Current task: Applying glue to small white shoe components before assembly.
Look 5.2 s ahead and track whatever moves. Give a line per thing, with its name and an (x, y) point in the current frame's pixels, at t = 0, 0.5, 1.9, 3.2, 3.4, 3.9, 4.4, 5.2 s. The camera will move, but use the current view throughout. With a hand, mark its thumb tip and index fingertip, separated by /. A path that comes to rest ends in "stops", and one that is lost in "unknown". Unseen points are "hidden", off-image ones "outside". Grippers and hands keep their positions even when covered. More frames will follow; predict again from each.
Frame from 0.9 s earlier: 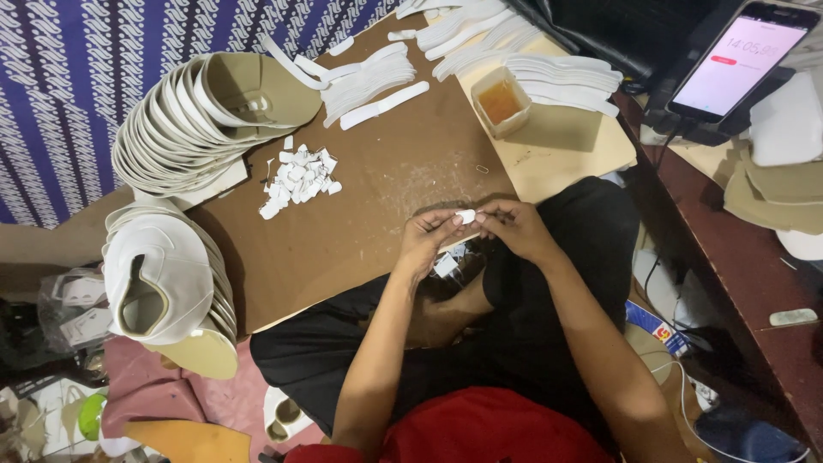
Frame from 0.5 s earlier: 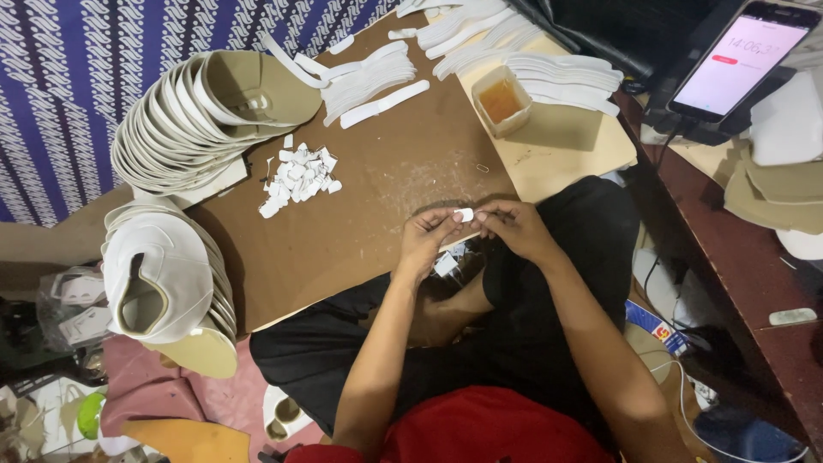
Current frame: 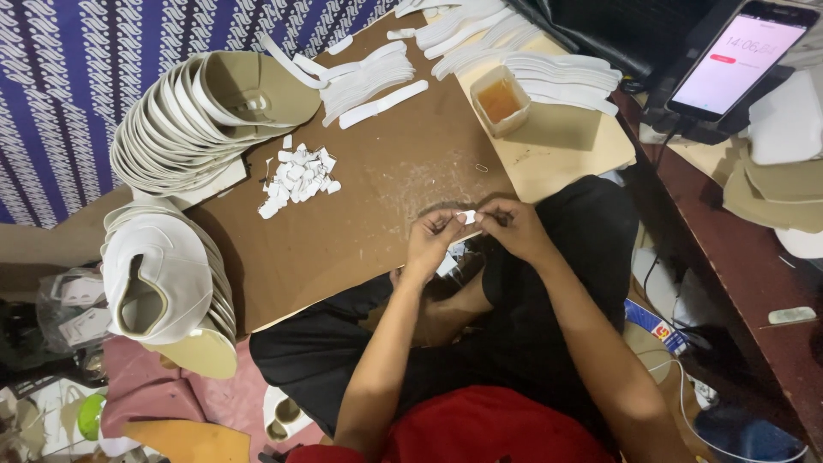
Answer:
small white shoe component: (467, 217) (471, 216) (475, 222) (469, 223) (473, 220) (467, 221) (444, 225) hidden
left hand: (469, 214)/(466, 210) (468, 219)/(465, 212) (467, 221)/(468, 219) (463, 228)/(461, 223) (464, 223)/(464, 220) (458, 221)/(458, 222) (433, 227)/(436, 219) (340, 174)/(343, 176)
right hand: (476, 216)/(475, 212) (476, 217)/(477, 210) (467, 224)/(469, 200) (463, 228)/(463, 201) (466, 223)/(466, 205) (463, 228)/(467, 205) (449, 231)/(457, 206) (481, 172)/(490, 168)

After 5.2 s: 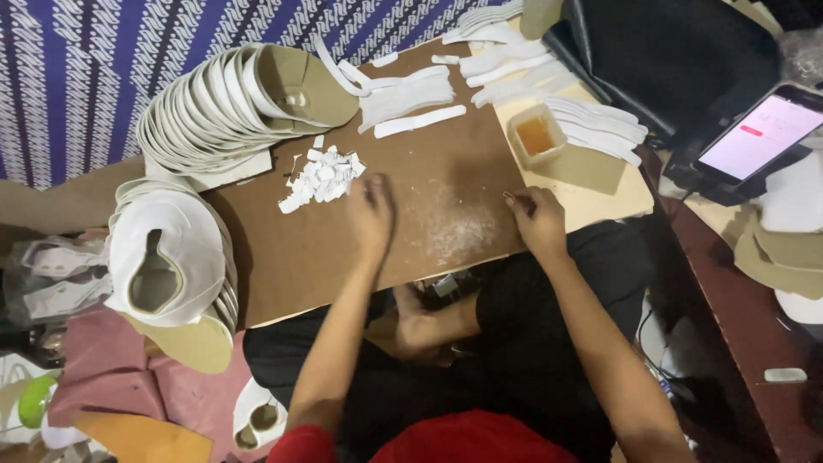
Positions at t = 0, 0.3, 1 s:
left hand: (377, 179)/(377, 182) (433, 187)/(433, 187) (442, 189)/(442, 189)
right hand: (510, 197)/(518, 195) (504, 196)/(513, 194) (468, 194)/(477, 194)

